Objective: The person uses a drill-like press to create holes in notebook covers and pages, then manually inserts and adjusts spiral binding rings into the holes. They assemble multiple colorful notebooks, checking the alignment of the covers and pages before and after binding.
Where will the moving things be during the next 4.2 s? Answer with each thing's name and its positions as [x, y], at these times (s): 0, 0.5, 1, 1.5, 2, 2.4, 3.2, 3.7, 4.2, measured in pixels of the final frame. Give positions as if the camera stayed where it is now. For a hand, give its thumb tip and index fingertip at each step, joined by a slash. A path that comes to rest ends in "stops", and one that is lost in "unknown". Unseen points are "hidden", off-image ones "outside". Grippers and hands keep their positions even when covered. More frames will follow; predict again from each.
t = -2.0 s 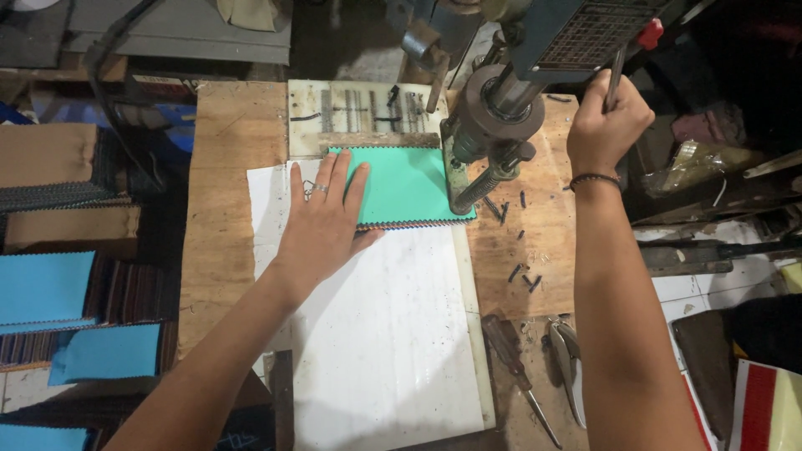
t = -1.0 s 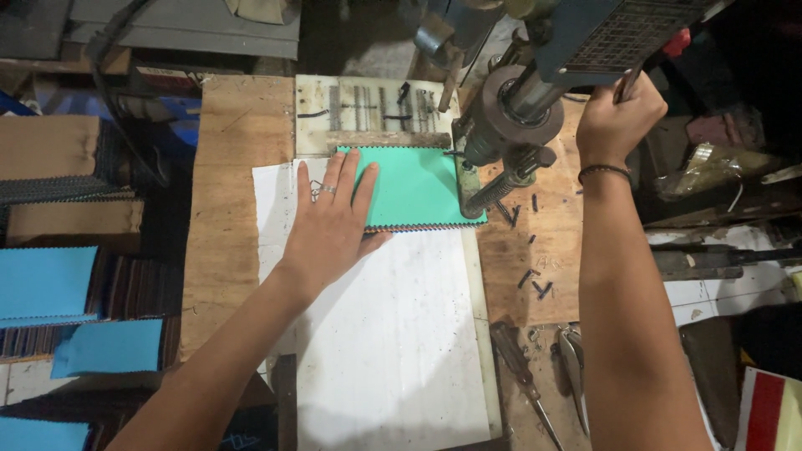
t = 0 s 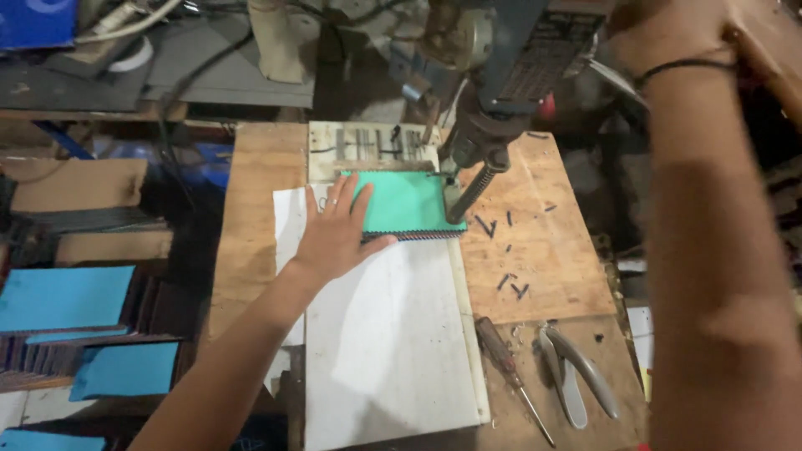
punched swatch stack with green and blue covers: [401, 202] [399, 203] [405, 201] [407, 206] [412, 236] [393, 337] [392, 370] [392, 375] [388, 383]
drill press lever with red knob: [617, 80] [573, 117] stops
wooden-handled screwdriver: [511, 373] [511, 373] [511, 373] [511, 373] [511, 373] [511, 373] [556, 344] [455, 339] [405, 353]
left hand: [392, 240]/[370, 187] [346, 177]/[328, 183] [385, 186]/[339, 180] [379, 190]/[340, 188] [379, 246]/[343, 237] [374, 409]/[333, 369] [375, 321]/[353, 299] [357, 312]/[339, 285] [355, 320]/[338, 293]
right hand: [683, 12]/[685, 17] [565, 154]/[552, 156] [389, 252]/[381, 222] [400, 244]/[384, 225] [419, 282]/[402, 267] [433, 379]/[410, 378] [533, 354]/[543, 330] [448, 356]/[472, 322] [390, 369]/[400, 337]

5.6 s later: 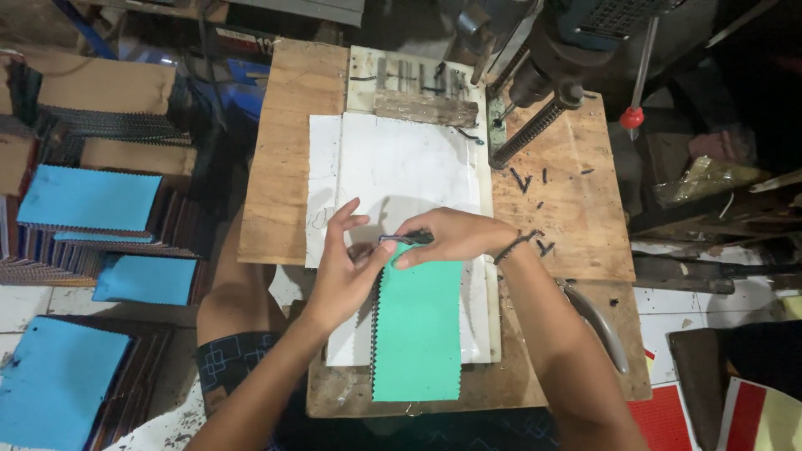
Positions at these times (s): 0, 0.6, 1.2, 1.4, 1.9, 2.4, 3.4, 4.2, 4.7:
punched swatch stack with green and blue covers: [419, 319] [432, 308] [402, 267] [419, 268] [426, 273] [429, 257] [430, 256] [435, 260] [438, 257]
black binder clip: [412, 407] [412, 407] [412, 407] [412, 407] [412, 407] [412, 407] [439, 338] [524, 346] [531, 336]
left hand: [395, 242]/[355, 203] [416, 355]/[404, 324] [426, 363]/[418, 339] [440, 320]/[448, 337] [413, 253]/[380, 214] [443, 266]/[432, 216] [469, 273]/[456, 223] [387, 312]/[375, 296] [440, 289]/[387, 280]
right hand: [388, 267]/[389, 247] [441, 252]/[428, 229] [450, 234]/[441, 198] [466, 211]/[447, 204] [464, 224]/[471, 197] [462, 240]/[477, 206] [431, 339]/[412, 365] [498, 343]/[513, 314] [462, 329]/[463, 296]

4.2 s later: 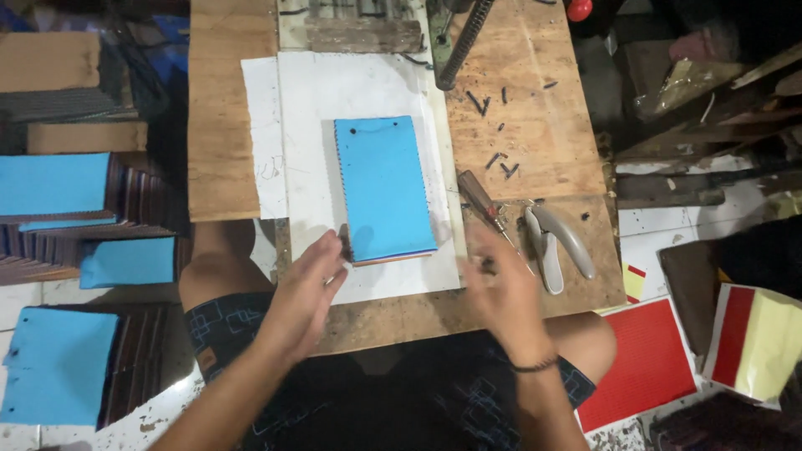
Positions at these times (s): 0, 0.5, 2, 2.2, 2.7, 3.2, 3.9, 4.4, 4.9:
punched swatch stack with green and blue covers: [385, 189] [387, 186] [378, 196] [356, 191] [228, 63] [231, 67] [209, 63] [220, 65] [220, 65]
left hand: [337, 244]/[333, 236] [389, 216]/[344, 220] [354, 210]/[342, 214] [334, 205]/[327, 201] [207, 84]/[198, 78] [205, 80]/[199, 78] [196, 123]/[195, 102] [64, 260]/[71, 255] [17, 125]/[13, 118]
right hand: [459, 264]/[470, 233] [425, 257]/[419, 223] [400, 194]/[423, 196] [360, 190]/[395, 174] [227, 68]/[270, 50] [243, 71]/[279, 57] [255, 109]/[268, 76] [238, 220]/[225, 215] [76, 78]/[81, 67]

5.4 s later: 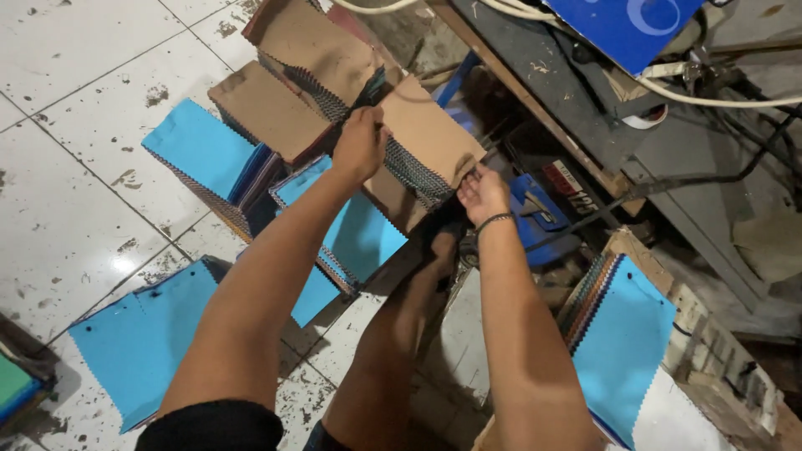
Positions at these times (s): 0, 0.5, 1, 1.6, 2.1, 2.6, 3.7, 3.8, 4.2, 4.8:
swatch stack with tan cover: [426, 132] [426, 128] [486, 242] outside outside outside outside outside outside outside
left hand: [385, 128]/[379, 112] [394, 146]/[369, 135] [432, 232]/[431, 210] outside outside outside outside outside outside [322, 322]/[317, 301]
right hand: [473, 161]/[469, 169] [455, 139]/[464, 148] [538, 262]/[550, 257] outside outside outside outside outside outside outside/[465, 435]

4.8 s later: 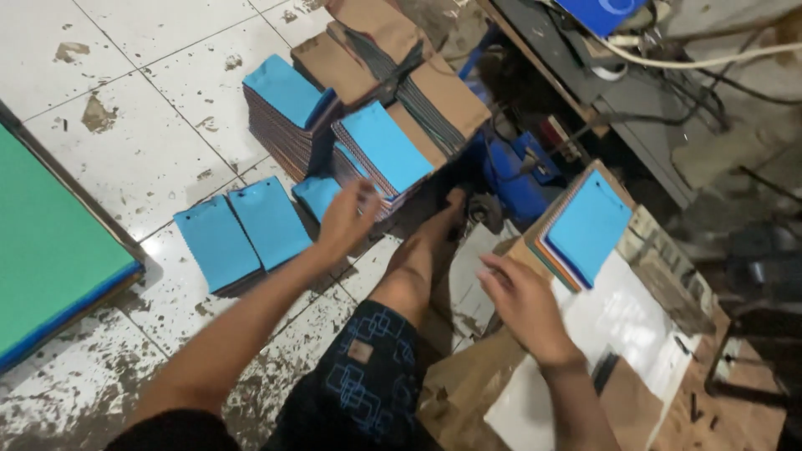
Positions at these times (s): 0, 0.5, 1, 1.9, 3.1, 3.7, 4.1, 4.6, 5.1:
swatch stack with blue cover: [385, 147] [386, 149] [385, 144] [606, 314] [634, 450] [629, 447] outside outside outside
left hand: [381, 200]/[376, 189] [365, 133]/[351, 121] [389, 143]/[380, 127] [550, 342]/[540, 324] outside outside/[566, 441] outside outside/[589, 432] outside
right hand: [483, 275]/[484, 260] [398, 162]/[393, 152] [397, 136]/[384, 117] [701, 286]/[673, 262] [661, 393]/[641, 372] [658, 398]/[642, 380] [668, 399]/[643, 377] [664, 400]/[645, 381] outside

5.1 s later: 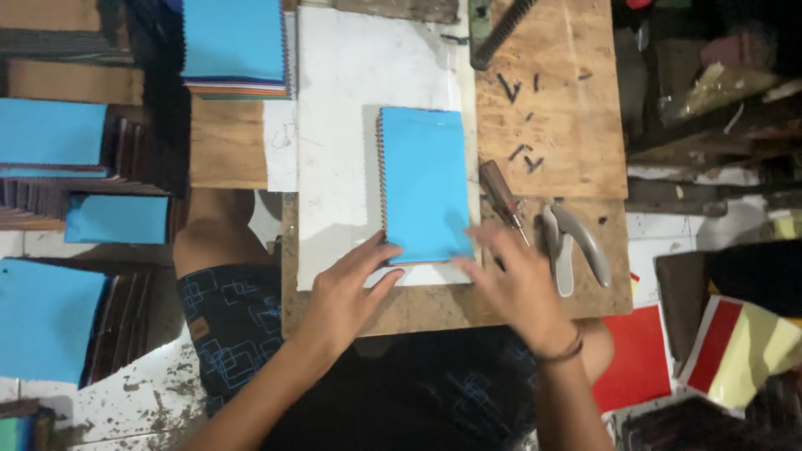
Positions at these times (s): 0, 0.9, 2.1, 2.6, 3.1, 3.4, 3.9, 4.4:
swatch stack with blue cover: [425, 184] [408, 191] [438, 185] [431, 186] stops
left hand: [402, 273]/[403, 248] [372, 218]/[354, 175] [392, 235]/[383, 173] [412, 278]/[400, 221] [398, 274]/[406, 244] [401, 278]/[398, 235] [391, 276]/[376, 251] [390, 278]/[381, 262]
right hand: [455, 262]/[463, 229] [503, 211]/[495, 179] [524, 197]/[492, 154] [480, 239]/[472, 197] [442, 269]/[451, 237] [444, 271]/[454, 239] [433, 264]/[438, 240] [434, 265]/[436, 241]

